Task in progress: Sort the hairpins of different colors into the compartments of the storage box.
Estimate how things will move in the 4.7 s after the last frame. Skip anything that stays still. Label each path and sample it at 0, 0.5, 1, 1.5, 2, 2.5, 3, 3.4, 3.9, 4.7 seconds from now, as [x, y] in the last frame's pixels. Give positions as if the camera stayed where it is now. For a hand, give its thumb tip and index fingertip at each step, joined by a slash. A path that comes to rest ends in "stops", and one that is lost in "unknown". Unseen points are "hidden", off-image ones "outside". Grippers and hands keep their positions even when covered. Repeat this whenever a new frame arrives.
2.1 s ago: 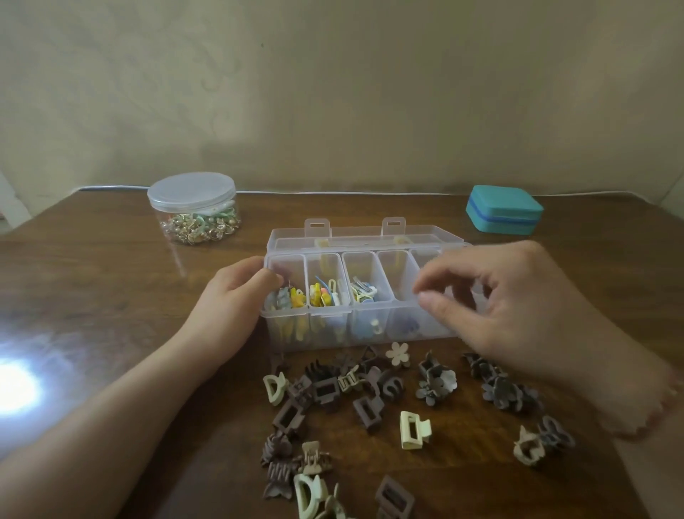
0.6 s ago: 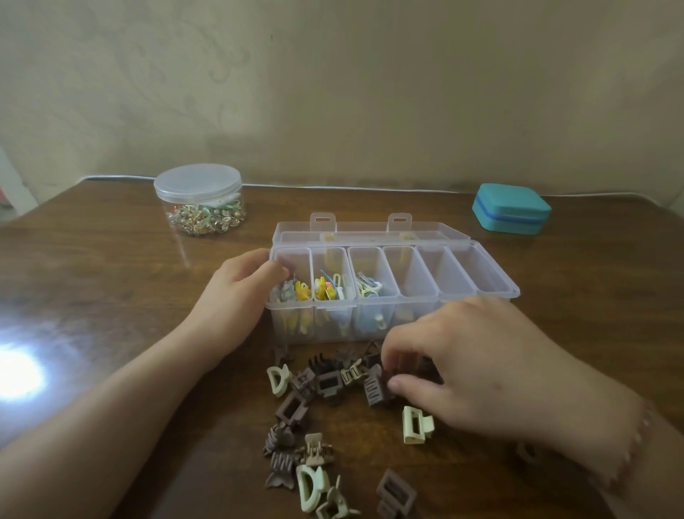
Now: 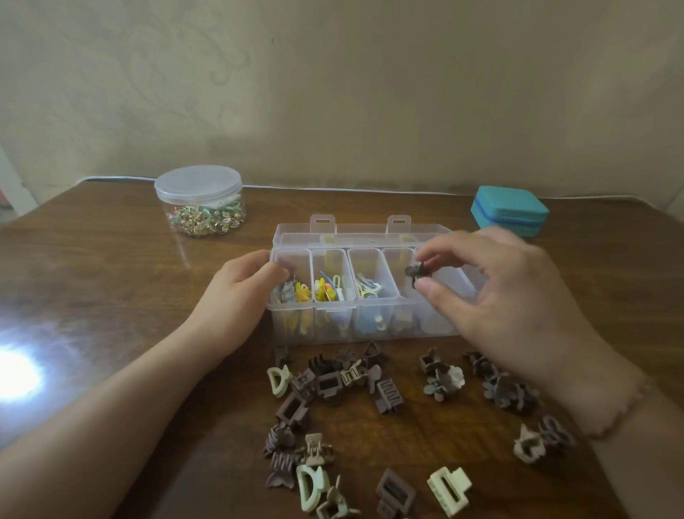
small dark brown hair clip: [373, 354] [373, 354] [373, 354] [367, 356] [405, 265] hidden hidden hidden hidden hidden
small mauve hair clip: [374, 376] [374, 376] [374, 376] [374, 376] [374, 376] [374, 371] [407, 283] hidden hidden hidden
small beige claw clip: [354, 373] [354, 373] [354, 373] [354, 373] [354, 373] [354, 373] [354, 373] [354, 373] [389, 295] hidden
small brown flower hair clip: [348, 357] [348, 357] [348, 357] [348, 357] [348, 357] [348, 357] [348, 357] [348, 357] [348, 357] [352, 380]
right hand: [418, 285]/[409, 258] [361, 421]/[352, 376] [406, 292]/[401, 285] [376, 366]/[350, 346] [406, 269]/[406, 264] [355, 384]/[341, 340] [410, 297]/[408, 281] [396, 287]/[395, 283] [386, 306]/[381, 295] [336, 395]/[294, 351]

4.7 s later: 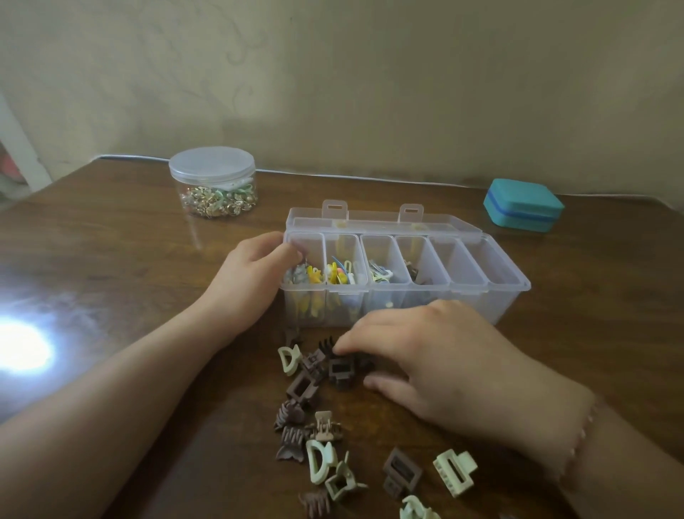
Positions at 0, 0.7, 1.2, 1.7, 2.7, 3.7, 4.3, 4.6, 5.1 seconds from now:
small brown flower hair clip: [364, 361] [414, 270] hidden hidden hidden hidden hidden hidden hidden
dark square hair clip: [341, 370] [341, 370] [341, 364] [458, 277] hidden hidden hidden hidden hidden
small brown square hair clip: [314, 362] [314, 362] [314, 362] [314, 362] [314, 362] [314, 362] [323, 367] [454, 244] hidden
right hand: [346, 376]/[307, 331] [418, 254]/[412, 247] [334, 378]/[335, 367] [458, 260]/[462, 257] [453, 271]/[451, 263] [417, 283]/[408, 260] [319, 377]/[306, 360] [448, 256]/[451, 238] [333, 385]/[295, 343]

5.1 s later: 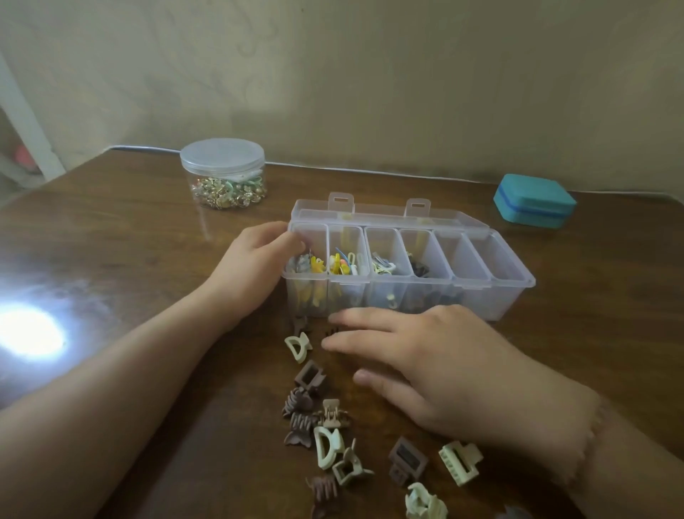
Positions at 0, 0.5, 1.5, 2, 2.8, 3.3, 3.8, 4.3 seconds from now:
black claw clip: [332, 336] [413, 282] [458, 270] [458, 270] [458, 270] hidden hidden hidden
white flower hair clip: [475, 357] [475, 357] [447, 366] [384, 299] stops
small dark claw clip: [507, 354] [507, 354] [507, 354] [507, 354] [507, 354] [507, 354] [482, 319] hidden
right hand: [341, 373]/[304, 332] [407, 297]/[397, 283] [431, 366]/[428, 357] [401, 259]/[401, 256] [462, 330]/[460, 318] [507, 231]/[518, 240] [470, 333]/[465, 321] [504, 246]/[519, 251]

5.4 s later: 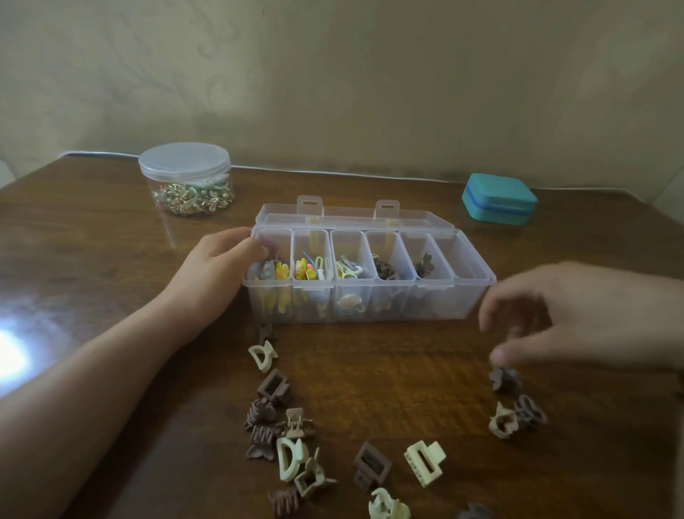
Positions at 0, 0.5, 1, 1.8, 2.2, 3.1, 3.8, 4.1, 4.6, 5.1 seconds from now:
clear compartment storage box: [370, 271] [370, 271] [370, 271] [370, 271] [347, 270] [337, 269] [340, 269] [340, 270] [331, 261] [351, 270]
white flower hair clip: [349, 303] [349, 303] [349, 303] [349, 303] [330, 302] [319, 298] [324, 300] [325, 300] [320, 287] [335, 301]
dark gray flower hair clip: [424, 265] [424, 265] [424, 265] [424, 265] [406, 263] [397, 262] [400, 263] [401, 264] [391, 248] [411, 262]
dark brown flower hair clip: [504, 379] [419, 221] [385, 263] [385, 263] [367, 261] [357, 259] [360, 260] [361, 261] [354, 248] [372, 260]
olive beige claw clip: [312, 476] [312, 476] [312, 476] [471, 223] hidden hidden hidden hidden hidden hidden
beige round claw clip: [503, 421] [503, 421] [503, 421] [503, 421] [503, 421] [445, 387] [393, 357] [436, 267] hidden hidden
brown looped hair clip: [529, 411] [529, 411] [529, 411] [529, 411] [529, 411] [529, 411] [529, 411] [529, 411] [490, 324] [456, 249]
left hand: [263, 247]/[289, 251] [263, 246]/[289, 249] [263, 247]/[285, 259] [265, 247]/[290, 247] [248, 246]/[270, 250] [234, 247]/[258, 257] [235, 244]/[256, 251] [237, 245]/[258, 251] [230, 234]/[253, 241] [247, 245]/[275, 243]
right hand: [479, 363]/[477, 337] [415, 221]/[422, 216] [320, 415]/[295, 363] [466, 236]/[474, 230] [485, 398]/[458, 357] [440, 393]/[427, 380] [369, 376]/[347, 353] [427, 272]/[424, 244] [509, 427]/[470, 367] [451, 244]/[454, 233]

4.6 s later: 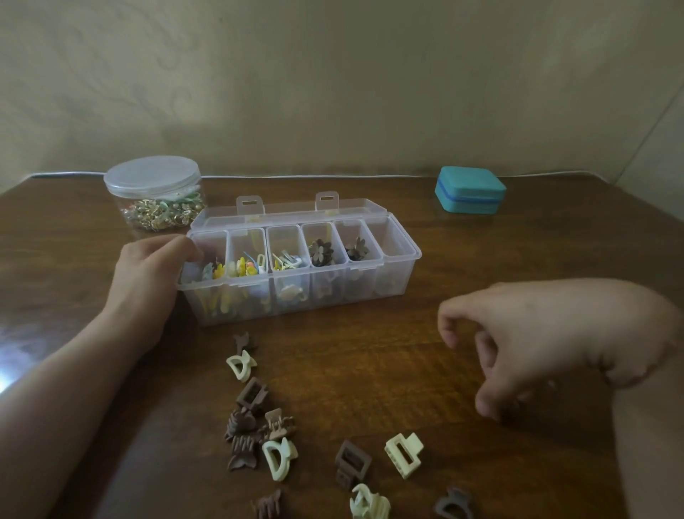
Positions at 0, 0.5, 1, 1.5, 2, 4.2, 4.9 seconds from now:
clear compartment storage box: [299, 266] [320, 274] stops
cream rectangular hair clip: [404, 453] [404, 453] [404, 453] [404, 453] [404, 453] [362, 411] hidden
white flower hair clip: [291, 293] [309, 305] stops
dark gray flower hair clip: [357, 249] [379, 261] stops
dark brown flower hair clip: [321, 251] [340, 263] stops
brown looped hair clip: [457, 315] [421, 244] hidden hidden hidden hidden hidden
left hand: [200, 247]/[223, 252] [218, 257]/[246, 253] [216, 254]/[237, 265] [216, 254]/[238, 266] [216, 255]/[235, 270] [218, 253]/[237, 279] [217, 253]/[232, 275]
right hand: [483, 412]/[445, 358] [418, 239]/[418, 229] [292, 432]/[240, 430] [362, 287]/[353, 271] [380, 449]/[352, 402] [344, 450]/[319, 424] [289, 473]/[245, 429]

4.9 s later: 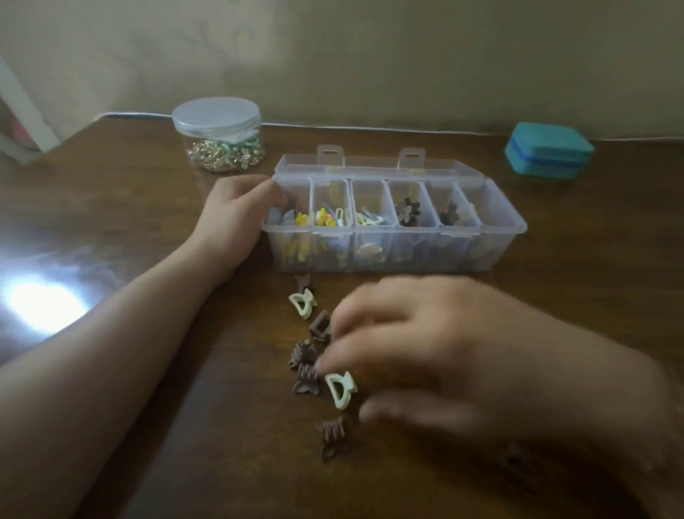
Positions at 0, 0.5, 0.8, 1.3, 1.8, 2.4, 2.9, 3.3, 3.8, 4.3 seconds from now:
large cream D-shaped hair clip: [341, 388] [482, 209] [477, 209] [477, 209] hidden hidden hidden hidden hidden hidden
brown rectangular hair clip: [322, 326] [322, 326] [322, 326] [322, 326] [322, 326] [388, 335] hidden hidden hidden hidden
brown ribbed claw clip: [303, 354] [303, 354] [303, 354] [303, 354] [303, 354] [303, 354] [303, 354] [309, 355] [389, 328] [482, 206]
brown ribbed butterfly claw clip: [307, 379] [307, 379] [307, 379] [307, 379] [307, 379] [307, 379] [307, 379] [314, 381] [345, 357] [345, 357]
left hand: [283, 193]/[299, 214] [283, 192]/[306, 204] [283, 194]/[307, 204] [286, 192]/[305, 207] [281, 195]/[301, 206] [286, 192]/[307, 202] [282, 195]/[304, 207] [283, 195]/[298, 213] [285, 195]/[302, 208] [283, 196]/[305, 202]
right hand: [359, 401]/[317, 357] [471, 223]/[467, 198] [492, 182]/[489, 162] [362, 394]/[340, 394] [464, 193]/[463, 177] [378, 344]/[363, 338] [456, 191]/[457, 175] [343, 394]/[294, 374] [378, 336]/[343, 325] [491, 168]/[489, 162]

